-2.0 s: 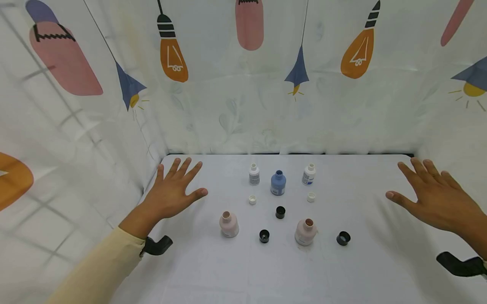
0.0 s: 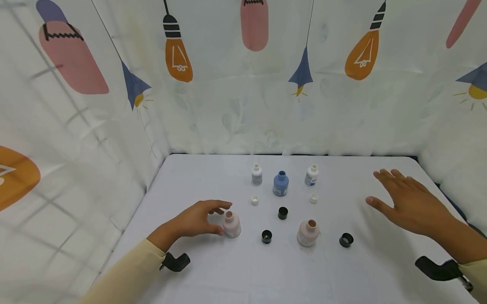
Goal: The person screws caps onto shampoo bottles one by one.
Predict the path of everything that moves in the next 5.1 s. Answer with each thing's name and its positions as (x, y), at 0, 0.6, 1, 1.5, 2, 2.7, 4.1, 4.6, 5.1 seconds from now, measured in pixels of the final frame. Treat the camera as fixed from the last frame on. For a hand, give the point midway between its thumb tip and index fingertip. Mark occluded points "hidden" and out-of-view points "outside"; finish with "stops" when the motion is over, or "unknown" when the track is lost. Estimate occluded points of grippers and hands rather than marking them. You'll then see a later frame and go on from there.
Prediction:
right hand: (367, 188) (357, 188) (347, 189) (330, 193) (315, 196) (302, 207) (276, 217) (267, 219) (262, 224)

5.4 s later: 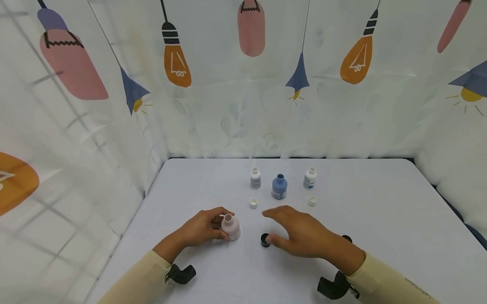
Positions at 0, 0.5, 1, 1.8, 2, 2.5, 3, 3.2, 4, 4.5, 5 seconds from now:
black bottle cap: (265, 240) (265, 240) (265, 240) (265, 240) (265, 240) (265, 240) (265, 240) (266, 239) (263, 236) (261, 230) (257, 226)
right hand: (258, 230) (253, 234) (252, 238) (253, 243) (253, 243) (253, 242) (254, 242) (255, 242) (252, 241) (250, 234) (247, 230)

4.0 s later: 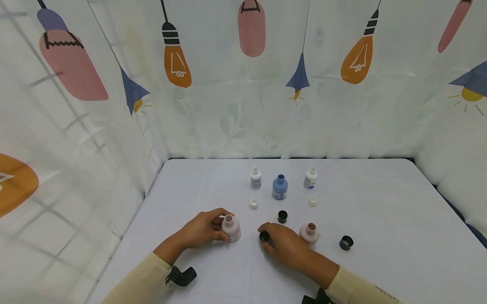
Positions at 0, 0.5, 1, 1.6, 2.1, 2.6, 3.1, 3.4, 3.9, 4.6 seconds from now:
black bottle cap: (264, 236) (262, 231) (258, 226) (253, 221) (247, 220) (243, 219) (242, 218) (242, 217) (239, 216) (232, 215)
right hand: (253, 241) (251, 235) (248, 230) (242, 225) (237, 224) (233, 223) (231, 222) (230, 220) (227, 219) (219, 218)

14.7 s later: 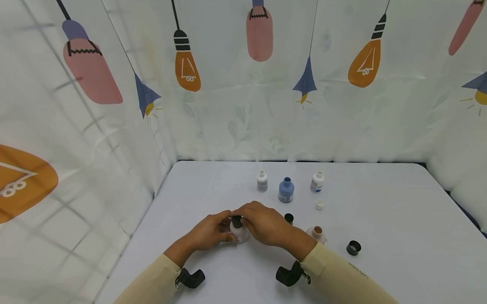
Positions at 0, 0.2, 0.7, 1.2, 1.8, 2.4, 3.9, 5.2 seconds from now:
pale pink shampoo bottle: (240, 231) (240, 232) (240, 231) (240, 231) (239, 232) (239, 231) (240, 232) (231, 221)
black bottle cap: (237, 221) (237, 221) (236, 221) (236, 220) (236, 221) (236, 221) (237, 221) (228, 211)
left hand: (231, 230) (231, 232) (230, 230) (230, 232) (231, 231) (231, 231) (231, 230) (222, 224)
right hand: (229, 220) (229, 221) (228, 220) (228, 222) (227, 222) (228, 222) (228, 222) (251, 220)

